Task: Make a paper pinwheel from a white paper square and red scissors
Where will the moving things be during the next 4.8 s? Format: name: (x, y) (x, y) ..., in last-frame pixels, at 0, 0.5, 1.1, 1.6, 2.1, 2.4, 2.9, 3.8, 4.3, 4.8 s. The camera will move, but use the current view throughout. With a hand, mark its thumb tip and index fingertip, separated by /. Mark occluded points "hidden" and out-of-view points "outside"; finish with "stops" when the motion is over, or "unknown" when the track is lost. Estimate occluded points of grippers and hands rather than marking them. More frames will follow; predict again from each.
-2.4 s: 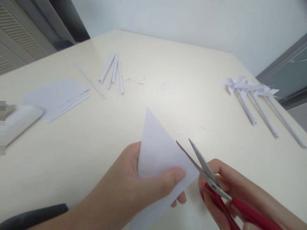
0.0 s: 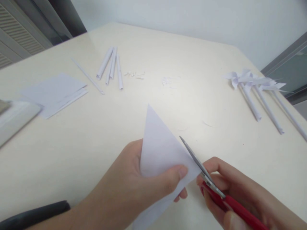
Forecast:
folded white paper triangle: (162, 166) (163, 167) (163, 166) (163, 167) (162, 167) (169, 172) (193, 216) (195, 185) (189, 172) (189, 171)
red-handled scissors: (215, 189) (215, 189) (214, 189) (215, 191) (223, 174) (228, 163) (218, 164) (224, 148) (228, 147) (224, 152)
left hand: (190, 175)/(193, 183) (191, 173)/(191, 181) (185, 167)/(183, 179) (186, 174)/(185, 184) (188, 170)/(187, 177) (188, 174)/(188, 181) (179, 179)/(199, 177) (172, 163)/(185, 133) (196, 190)/(209, 167) (195, 186)/(207, 168)
right hand: outside/(199, 186) (226, 218)/(200, 180) (216, 218)/(203, 200) (199, 205)/(203, 198) unknown

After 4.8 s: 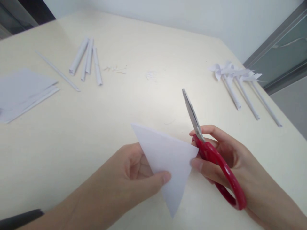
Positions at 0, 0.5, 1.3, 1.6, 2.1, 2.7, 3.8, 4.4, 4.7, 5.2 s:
folded white paper triangle: (169, 163) (170, 171) (165, 179) (165, 180) (164, 180) (163, 182) (165, 203) (173, 224) (165, 222) (168, 224)
red-handled scissors: (201, 141) (204, 139) (201, 149) (201, 148) (201, 149) (200, 151) (195, 156) (187, 162) (203, 141) (191, 156)
left hand: (174, 176)/(186, 158) (174, 167)/(186, 167) (164, 150)/(165, 156) (158, 144)/(156, 153) (149, 143)/(149, 155) (146, 137)/(154, 147) (168, 163)/(159, 182) (176, 192)/(173, 208) (175, 179)/(172, 190) (183, 180)/(176, 187)
right hand: (187, 168)/(194, 139) (191, 157)/(196, 138) (190, 163)/(191, 145) (190, 166)/(193, 150) (189, 166)/(191, 151) (188, 166)/(190, 151) (185, 182)/(189, 150) (179, 184)/(182, 157) (190, 161)/(196, 141) (185, 177)/(188, 153)

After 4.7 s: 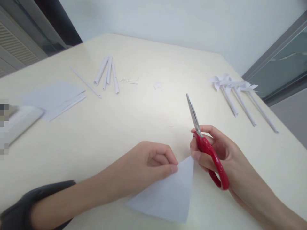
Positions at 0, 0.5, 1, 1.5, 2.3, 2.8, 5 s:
folded white paper triangle: (169, 195) (171, 200) (169, 193) (162, 185) (177, 155) (170, 137) (180, 167)
red-handled scissors: (200, 136) (190, 148) (188, 150) (206, 133) (232, 135) (237, 132) (213, 154)
left hand: (177, 166)/(174, 174) (183, 167)/(178, 174) (182, 170)/(179, 175) (174, 161)/(169, 166) (189, 134)/(182, 134) (184, 116)/(177, 123) (181, 141)/(188, 149)
right hand: (189, 152)/(194, 136) (185, 164)/(187, 146) (186, 166)/(184, 149) (202, 149)/(201, 138) (229, 145)/(218, 133) (226, 136)/(220, 126) (199, 175)/(196, 152)

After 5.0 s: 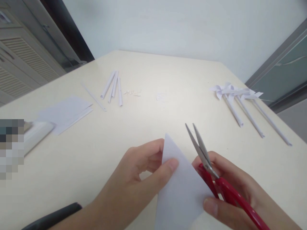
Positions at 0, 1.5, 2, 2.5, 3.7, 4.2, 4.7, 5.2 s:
folded white paper triangle: (178, 192) (157, 167) (158, 167) (157, 167) (157, 168) (159, 169) (160, 170) (161, 172)
red-handled scissors: (214, 176) (207, 188) (207, 188) (206, 188) hidden hidden hidden (205, 187)
left hand: (179, 162)/(185, 172) (182, 167)/(184, 171) (183, 170)/(184, 170) (182, 171)/(182, 176) (177, 170)/(179, 176) (178, 170)/(181, 175) (178, 173)/(182, 177) (181, 175)/(184, 176)
right hand: (199, 201)/(197, 173) (215, 215)/(189, 186) (222, 215)/(192, 184) (217, 216)/(191, 183) unknown

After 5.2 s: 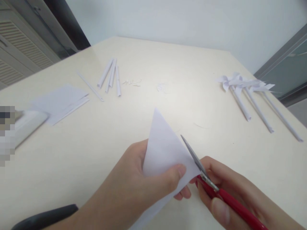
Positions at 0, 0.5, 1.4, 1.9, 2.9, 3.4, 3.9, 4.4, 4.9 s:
folded white paper triangle: (164, 167) (164, 168) (165, 167) (165, 168) (159, 160) (155, 150) (161, 161) (161, 160) (164, 167)
red-handled scissors: (210, 183) (209, 183) (207, 184) (207, 184) (216, 186) (220, 187) (218, 187) (216, 188) (213, 189)
left hand: (186, 171)/(189, 172) (187, 167)/(190, 175) (179, 162)/(181, 158) (179, 163)/(181, 164) (176, 158)/(178, 158) (170, 149)/(174, 144) (178, 159)/(179, 161) (178, 160)/(177, 164) (179, 162)/(180, 166)
right hand: (221, 211)/(190, 186) (216, 206)/(189, 200) (211, 207)/(193, 200) (216, 211)/(193, 196) unknown

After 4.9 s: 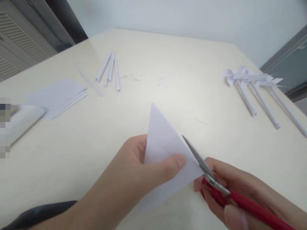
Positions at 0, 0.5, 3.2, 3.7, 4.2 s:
folded white paper triangle: (167, 163) (169, 168) (172, 171) (174, 166) (173, 173)
left hand: (183, 159)/(184, 162) (190, 161)/(190, 164) (188, 157)/(192, 163) (189, 155)/(193, 154) (184, 150)/(188, 153)
right hand: (232, 217)/(201, 182) (226, 212)/(197, 194) unknown

